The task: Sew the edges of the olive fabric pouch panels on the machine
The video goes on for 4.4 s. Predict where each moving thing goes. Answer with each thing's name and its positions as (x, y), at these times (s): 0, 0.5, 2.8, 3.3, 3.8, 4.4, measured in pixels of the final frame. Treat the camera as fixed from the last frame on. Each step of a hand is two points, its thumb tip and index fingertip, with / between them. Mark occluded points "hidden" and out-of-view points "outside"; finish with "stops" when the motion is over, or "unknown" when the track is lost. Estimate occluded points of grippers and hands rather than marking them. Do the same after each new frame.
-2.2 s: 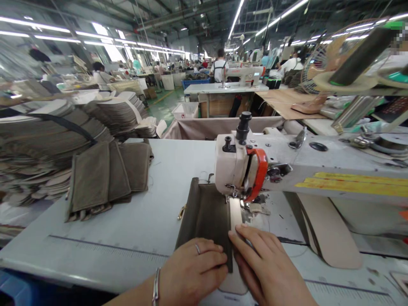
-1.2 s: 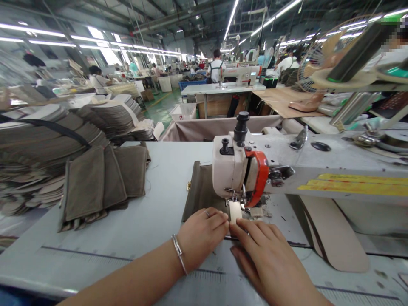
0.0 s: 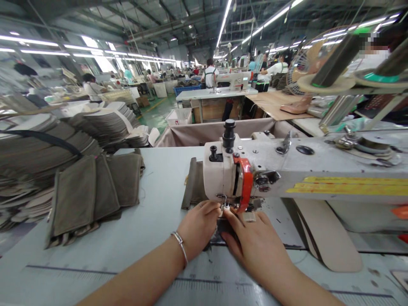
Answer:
olive fabric pouch panel: (75, 196) (75, 196) (75, 196) (75, 196) (115, 205) (183, 259)
beige rounded strip panel: (324, 229) (324, 229) (230, 259) hidden hidden (230, 267)
left hand: (219, 218)/(225, 214) (217, 216)/(225, 218) (218, 237)/(227, 220) (102, 225)/(117, 197) (88, 261)/(109, 234) (201, 215)/(202, 215)
right hand: (228, 232)/(223, 211) (226, 233)/(224, 217) (247, 280)/(238, 250) unknown

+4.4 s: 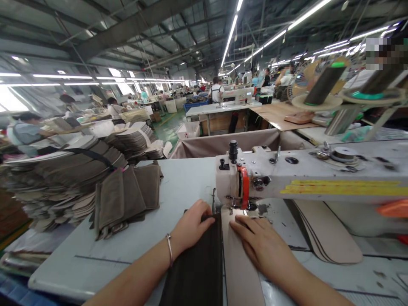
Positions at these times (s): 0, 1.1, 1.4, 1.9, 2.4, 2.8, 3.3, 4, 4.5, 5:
olive fabric pouch panel: (198, 259) (216, 265) (216, 263) (217, 258) (214, 267) (213, 265) (214, 256) (212, 228) (212, 212) (209, 198)
beige rounded strip panel: (240, 263) (250, 267) (249, 270) (248, 270) (247, 268) (246, 264) (245, 256) (241, 231) (239, 220) (237, 215)
left hand: (213, 217)/(214, 218) (226, 216)/(230, 213) outside (231, 290)/(242, 282) (232, 245)/(234, 222) (231, 242)/(235, 222) outside (232, 269)/(240, 265) (232, 245)/(238, 242) (231, 226)/(236, 224)
right hand: (246, 237)/(233, 223) (246, 242)/(234, 224) (255, 278)/(239, 252) (253, 280)/(239, 254) (256, 279)/(239, 255) (251, 272)/(237, 251) (254, 271)/(239, 255) (253, 271)/(239, 252) (247, 257)/(237, 239) (242, 239)/(235, 222)

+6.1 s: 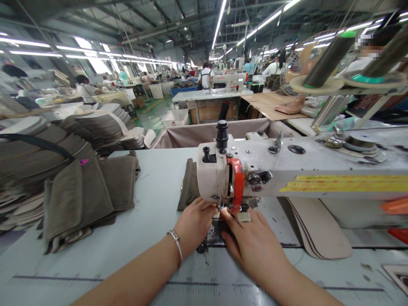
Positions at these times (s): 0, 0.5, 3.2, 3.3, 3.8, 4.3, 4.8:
olive fabric pouch panel: (64, 198) (64, 198) (64, 198) (64, 198) (61, 198) (45, 211) (175, 269)
beige rounded strip panel: (317, 223) (317, 223) (224, 265) (223, 259) (224, 263) (225, 267) (226, 272)
left hand: (213, 212)/(220, 215) (210, 210)/(218, 214) (220, 243)/(226, 225) (208, 244)/(215, 224) (75, 227)/(85, 207) (55, 252)/(73, 219) (176, 211)/(174, 211)

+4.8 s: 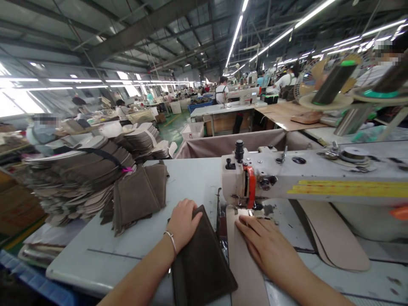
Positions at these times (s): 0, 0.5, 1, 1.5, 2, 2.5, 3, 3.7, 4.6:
olive fabric pouch panel: (200, 259) (219, 259) (222, 253) (222, 252) (222, 259) (219, 263) (217, 256) (220, 238) (217, 210)
beige rounded strip panel: (245, 263) (252, 265) (255, 261) (252, 259) (253, 270) (253, 267) (251, 260) (249, 242) (245, 222)
left hand: (199, 211)/(197, 211) (232, 216)/(234, 217) (233, 210)/(236, 213) (236, 261)/(243, 247) outside (238, 251)/(240, 226) (237, 247)/(240, 225) (241, 292)/(245, 292) (237, 246)/(243, 242)
right hand: (250, 238)/(237, 223) (250, 236)/(238, 218) (250, 236)/(240, 216) (256, 267)/(243, 242) (259, 282)/(245, 255) (261, 280)/(245, 254) (257, 278)/(244, 256) (259, 273)/(245, 254) (252, 260)/(242, 241)

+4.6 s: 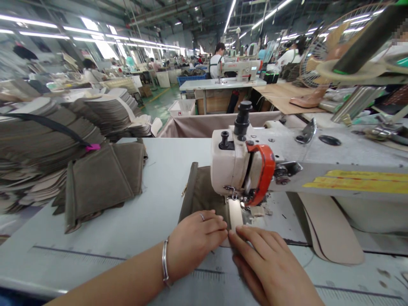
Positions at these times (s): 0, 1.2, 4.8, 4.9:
olive fabric pouch panel: (203, 202) (202, 179) hidden hidden
beige rounded strip panel: (235, 214) (228, 204) hidden hidden
olive fabric pouch panel: (96, 183) (96, 183) (128, 219) (160, 258)
beige rounded strip panel: (329, 223) (329, 223) hidden (232, 254)
left hand: (224, 241)/(231, 236) (221, 204)/(225, 206) (134, 257)/(152, 234) (166, 297)/(181, 269)
right hand: (240, 257)/(230, 236) (231, 233)/(228, 207) unknown

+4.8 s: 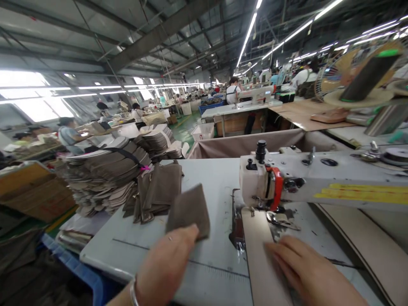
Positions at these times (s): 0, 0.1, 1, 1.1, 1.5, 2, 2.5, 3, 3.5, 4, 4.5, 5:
olive fabric pouch panel: (188, 216) (210, 246) (233, 255) (236, 254) (242, 253) (243, 248) (243, 248) (244, 252) (247, 258) (249, 261) (245, 262) (243, 256)
beige rounded strip panel: hidden (264, 262) (270, 271) (273, 270) (275, 270) (276, 268) (276, 266) (278, 269) (277, 273) (277, 277) (275, 273) (273, 267)
left hand: (186, 249)/(198, 233) (212, 285)/(221, 267) (244, 219)/(251, 220) (248, 220)/(253, 222) (249, 215)/(252, 219) (248, 217)/(250, 219) (248, 215)/(253, 218) (249, 212)/(251, 217) outside/(269, 298) outside (255, 246)/(257, 223) (255, 242)/(257, 224)

